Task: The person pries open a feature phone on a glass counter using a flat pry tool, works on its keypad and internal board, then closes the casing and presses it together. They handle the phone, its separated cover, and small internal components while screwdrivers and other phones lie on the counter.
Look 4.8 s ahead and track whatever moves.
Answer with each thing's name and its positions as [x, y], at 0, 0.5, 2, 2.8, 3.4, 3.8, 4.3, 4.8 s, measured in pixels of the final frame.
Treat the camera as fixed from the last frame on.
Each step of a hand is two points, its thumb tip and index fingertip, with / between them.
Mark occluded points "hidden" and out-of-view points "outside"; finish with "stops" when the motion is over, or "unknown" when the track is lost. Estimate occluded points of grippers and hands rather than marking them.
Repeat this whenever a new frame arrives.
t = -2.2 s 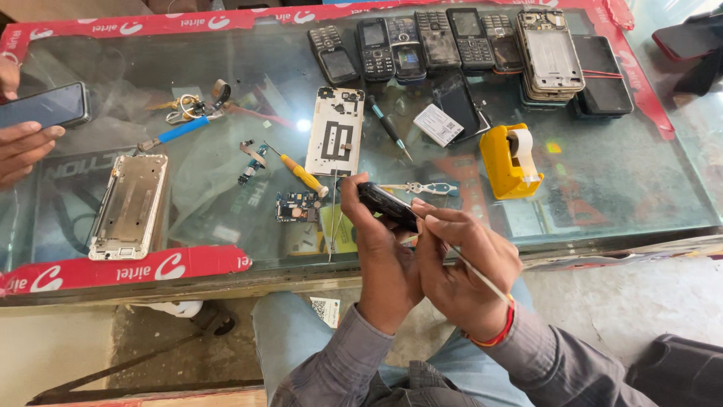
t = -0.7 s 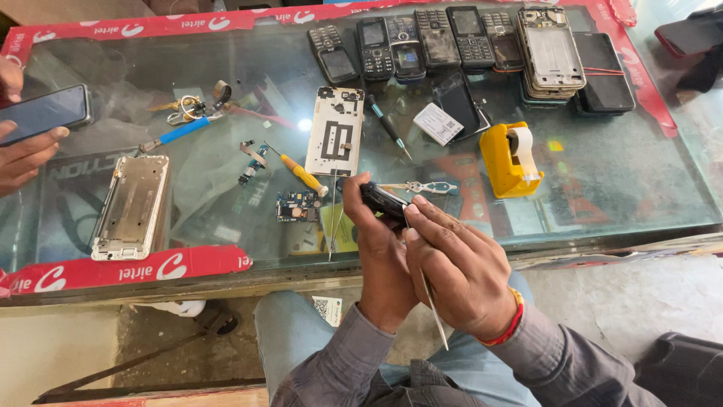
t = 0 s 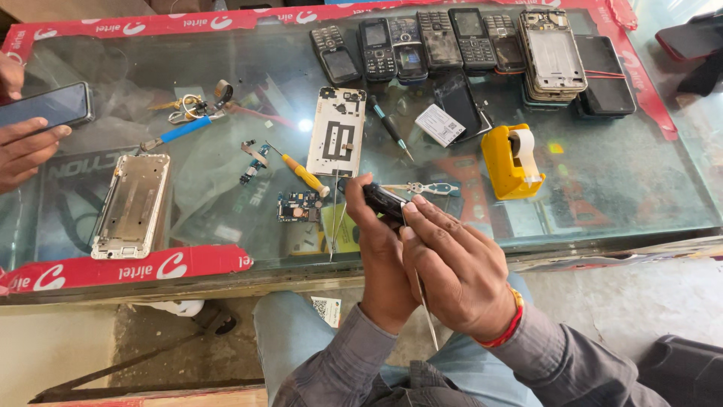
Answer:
black feature phone body: [385, 203] [387, 205] [388, 205] [389, 205] [386, 205] [392, 203] [408, 211] [391, 198]
phone front cover with keypad: [387, 198] [390, 199] [390, 199] [391, 199] [389, 200] [394, 198] [412, 207] [395, 192]
flat metal pry tool: [427, 308] [475, 220] [464, 215] [468, 217] [470, 225] [480, 247] [484, 194] [437, 271]
left hand: [435, 226]/[367, 177] [451, 223]/[373, 169] [441, 222]/[371, 174] [444, 224]/[375, 173] [447, 224]/[373, 174] [443, 219]/[378, 168] [445, 233]/[385, 170] [448, 226]/[380, 171]
right hand: [406, 232]/[414, 237] [417, 209]/[425, 204] [417, 202]/[427, 200] [416, 204]/[427, 200] [414, 208]/[422, 204] [421, 210]/[432, 212] [431, 199]/[441, 194] [406, 219]/[418, 223]

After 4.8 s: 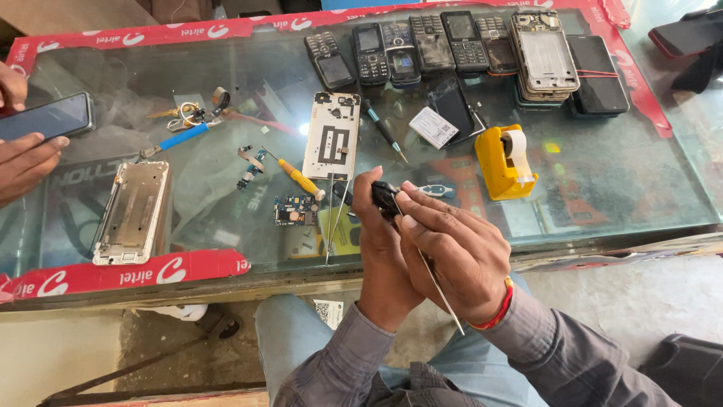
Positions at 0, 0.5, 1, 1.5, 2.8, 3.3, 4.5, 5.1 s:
black feature phone body: [385, 200] [396, 202] [399, 200] [394, 194] [410, 192] [393, 173] [381, 188] [391, 190]
phone front cover with keypad: [389, 194] [399, 199] [402, 196] [397, 191] [414, 186] hidden [383, 183] [394, 185]
flat metal pry tool: [430, 271] [488, 208] [450, 144] [428, 155] hidden hidden [456, 165] [456, 165]
left hand: [443, 227]/[374, 174] [425, 219]/[371, 150] [418, 212]/[365, 142] [410, 206]/[363, 146] [436, 221]/[401, 159] [419, 219]/[383, 154] [398, 211]/[353, 148] [407, 215]/[377, 150]
right hand: [400, 220]/[411, 225] [439, 192]/[449, 191] [455, 162]/[447, 174] [441, 166]/[457, 162] [425, 202]/[397, 166] [396, 196]/[398, 170] [417, 229]/[407, 202] [413, 227]/[411, 181]

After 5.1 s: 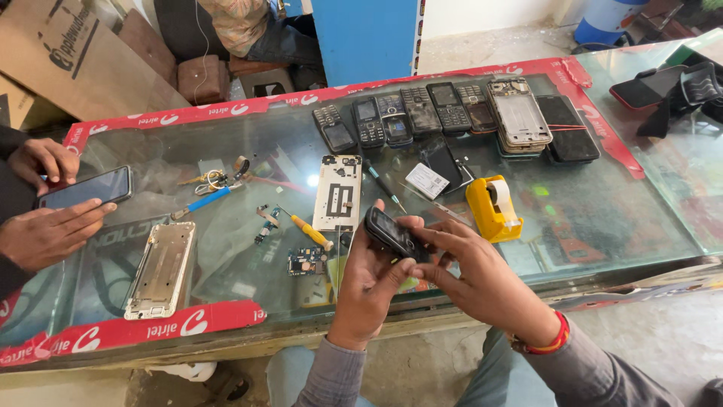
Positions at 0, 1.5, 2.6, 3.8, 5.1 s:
black feature phone body: [393, 237] [405, 244] [417, 262] [404, 246] [385, 236]
phone front cover with keypad: [395, 233] [408, 239] [421, 260] [407, 240] [392, 226]
left hand: [408, 260]/[378, 202] [424, 263]/[394, 223] [405, 268]/[410, 211] [430, 274]/[364, 201] [424, 264]/[355, 198]
right hand: [415, 271]/[411, 228] [412, 257]/[393, 220] [426, 292]/[391, 247] [453, 277]/[406, 232] [409, 250]/[396, 217]

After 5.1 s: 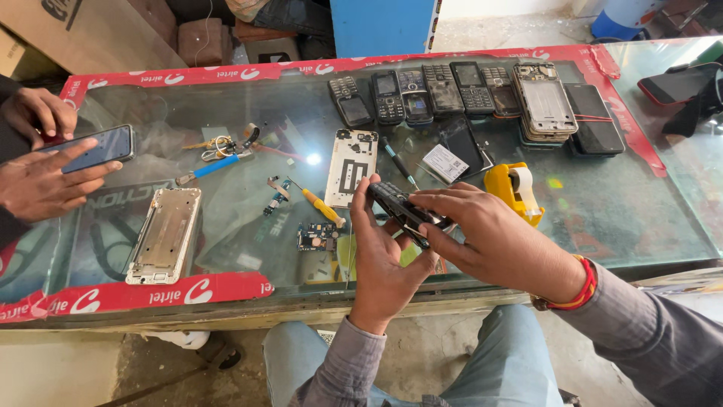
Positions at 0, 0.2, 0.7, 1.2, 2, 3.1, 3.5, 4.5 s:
black feature phone body: [400, 217] [399, 216] [400, 213] [382, 231] [395, 242] [424, 217] [415, 214] [424, 217]
phone front cover with keypad: [408, 207] [406, 206] [420, 184] [444, 169] [434, 165] stops
metal tweezers with blue tips: hidden hidden hidden [432, 220] [458, 203] [449, 211] [421, 202] [424, 161]
left hand: [438, 248]/[370, 176] [432, 249]/[366, 175] [414, 246]/[369, 176] [386, 236]/[371, 189] [385, 250]/[391, 220] [396, 233]/[380, 223] [386, 221]/[376, 218] [400, 236]/[394, 230]
right hand: [424, 233]/[413, 198] [420, 229]/[413, 202] [446, 193]/[436, 175] [473, 174]/[466, 160] [472, 227]/[481, 217] [431, 236]/[450, 215] [415, 219]/[424, 200] [420, 174]/[431, 178]

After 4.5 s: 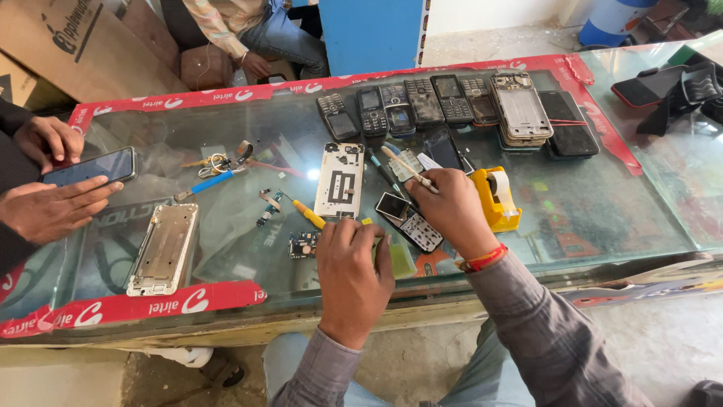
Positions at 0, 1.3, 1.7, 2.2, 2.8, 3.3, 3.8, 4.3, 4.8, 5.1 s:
metal tweezers with blue tips: [409, 170] [414, 203] [410, 213] [444, 201] [427, 188] [435, 194] [428, 204] stops
left hand: [387, 241]/[381, 236] [387, 211]/[385, 191] [399, 252]/[387, 243] [411, 266]/[399, 248] [413, 269]/[402, 244] [406, 268]/[401, 238] [401, 270]/[402, 239] [398, 274]/[401, 238] [398, 277]/[401, 241] [399, 279]/[404, 243]
right hand: [406, 181]/[417, 185] [422, 246]/[420, 213] [416, 246]/[420, 213] [464, 229]/[463, 200] [447, 210]/[445, 198] [461, 220]/[454, 207] [459, 240]/[443, 205] [424, 262]/[421, 244] [420, 258]/[420, 249] [421, 261]/[423, 258]

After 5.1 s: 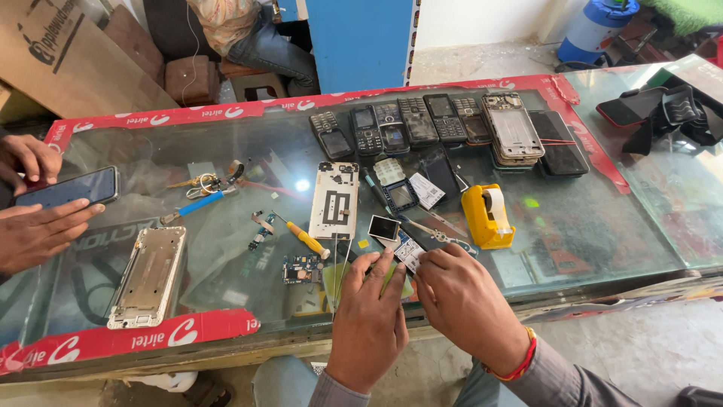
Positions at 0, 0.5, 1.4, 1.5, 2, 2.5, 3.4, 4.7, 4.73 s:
right hand: [418, 283]/[420, 280] [424, 284]/[422, 264] [419, 252]/[419, 238] [417, 246]/[418, 241] [419, 252]/[417, 236] [416, 251]/[420, 242] [419, 279]/[417, 264] stops

